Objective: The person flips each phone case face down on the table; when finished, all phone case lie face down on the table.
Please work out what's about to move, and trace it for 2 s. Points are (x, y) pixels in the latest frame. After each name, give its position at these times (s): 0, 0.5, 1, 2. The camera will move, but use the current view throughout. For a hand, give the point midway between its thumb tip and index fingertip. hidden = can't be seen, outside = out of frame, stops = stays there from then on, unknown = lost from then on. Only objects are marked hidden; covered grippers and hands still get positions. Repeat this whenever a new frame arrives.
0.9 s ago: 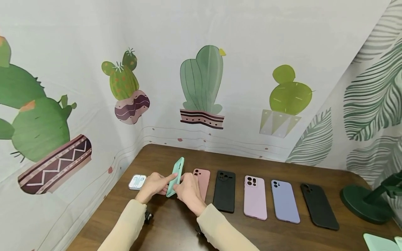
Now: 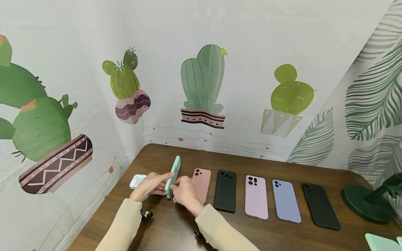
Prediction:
left hand: (173, 180) (167, 176) (163, 179) (162, 184)
right hand: (172, 187) (169, 194) (172, 197) (176, 198)

